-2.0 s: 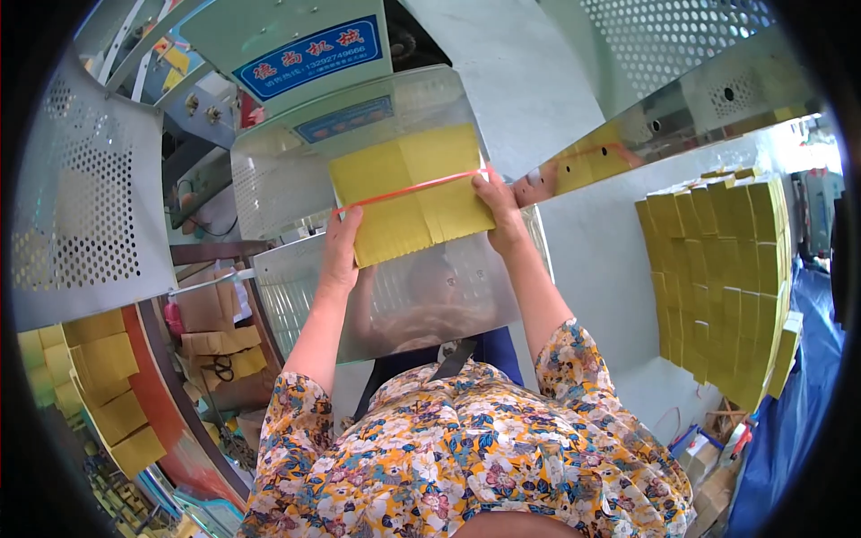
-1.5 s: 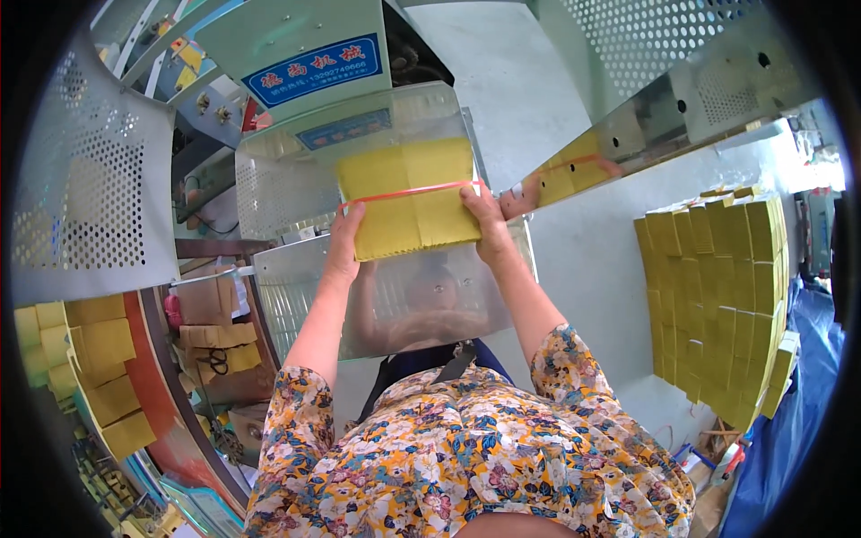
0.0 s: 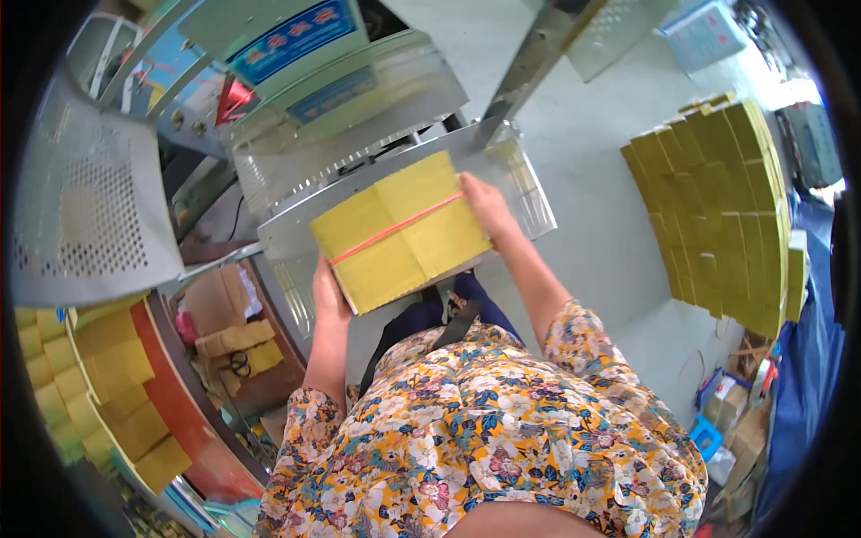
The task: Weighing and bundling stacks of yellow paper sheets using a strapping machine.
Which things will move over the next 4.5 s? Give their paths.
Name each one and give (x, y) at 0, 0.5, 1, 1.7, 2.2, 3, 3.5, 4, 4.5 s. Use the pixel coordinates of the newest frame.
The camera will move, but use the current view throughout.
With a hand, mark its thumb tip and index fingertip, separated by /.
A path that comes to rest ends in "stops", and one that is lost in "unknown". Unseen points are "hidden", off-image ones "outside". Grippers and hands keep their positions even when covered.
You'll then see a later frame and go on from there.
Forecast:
yellow paper bundle tied with red strap: (401, 230) (398, 228) (398, 230) (379, 233) (461, 247) (716, 249) (784, 223) (802, 211) (800, 211)
left hand: (323, 247)/(342, 239) (321, 244)/(339, 234) (320, 245)/(338, 235) (311, 261)/(330, 254) (422, 218)/(442, 219) (703, 202)/(701, 210) (777, 181)/(771, 187) (790, 178)/(789, 182) (791, 180)/(786, 188)
right hand: (461, 183)/(458, 177) (479, 223)/(475, 207) (489, 227)/(491, 230) (457, 195)/(453, 192) (523, 224)/(508, 218) (720, 276)/(716, 269) (784, 256)/(782, 251) (805, 234)/(801, 230) (800, 231)/(800, 236)

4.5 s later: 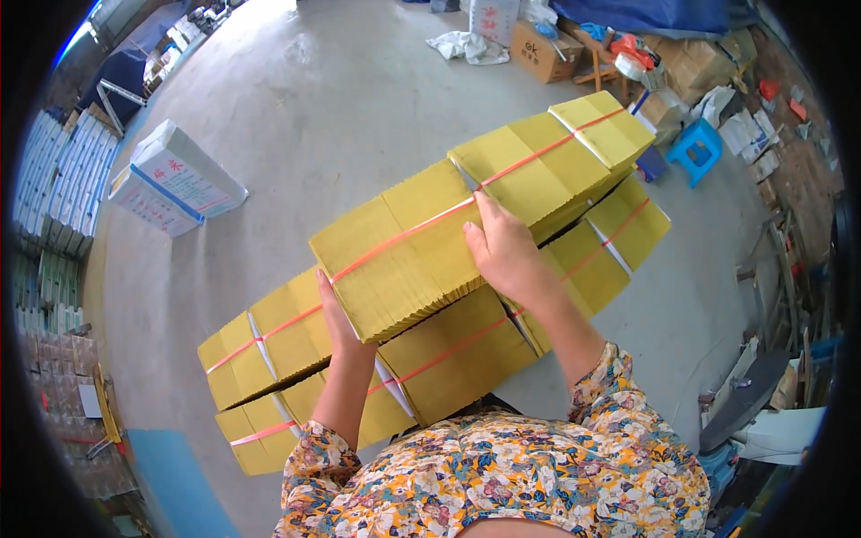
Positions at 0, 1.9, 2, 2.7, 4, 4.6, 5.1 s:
yellow paper bundle tied with red strap: (401, 247) (418, 231) stops
left hand: (321, 271)/(349, 250) (382, 487)/(378, 471) (403, 490)/(399, 476) outside outside outside outside
right hand: (468, 225)/(479, 195) (408, 453)/(399, 463) (414, 461)/(407, 471) outside outside outside outside

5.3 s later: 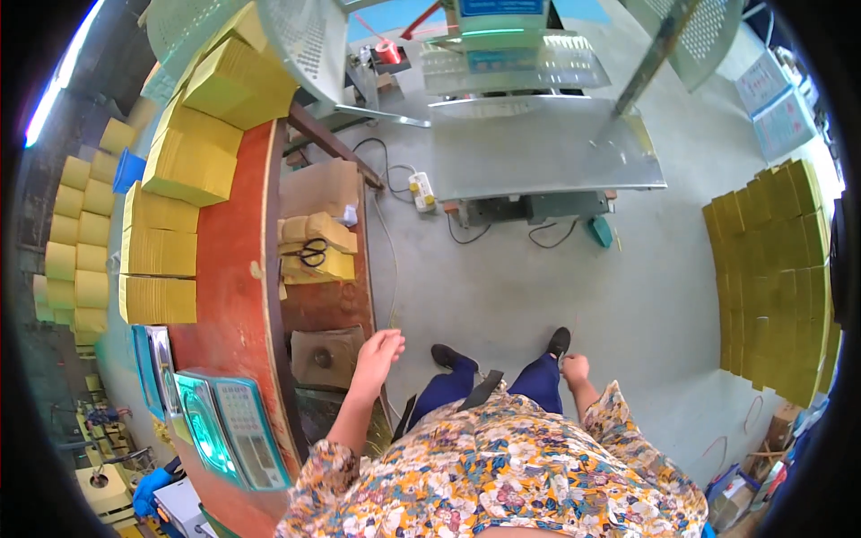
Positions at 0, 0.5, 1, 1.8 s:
left hand: (397, 337)/(403, 334) (518, 362)/(504, 367) (584, 291)/(578, 296) (683, 224)/(678, 231)
right hand: (564, 358)/(560, 358) (651, 361)/(648, 359) (650, 355)/(647, 355) (740, 241)/(740, 241)

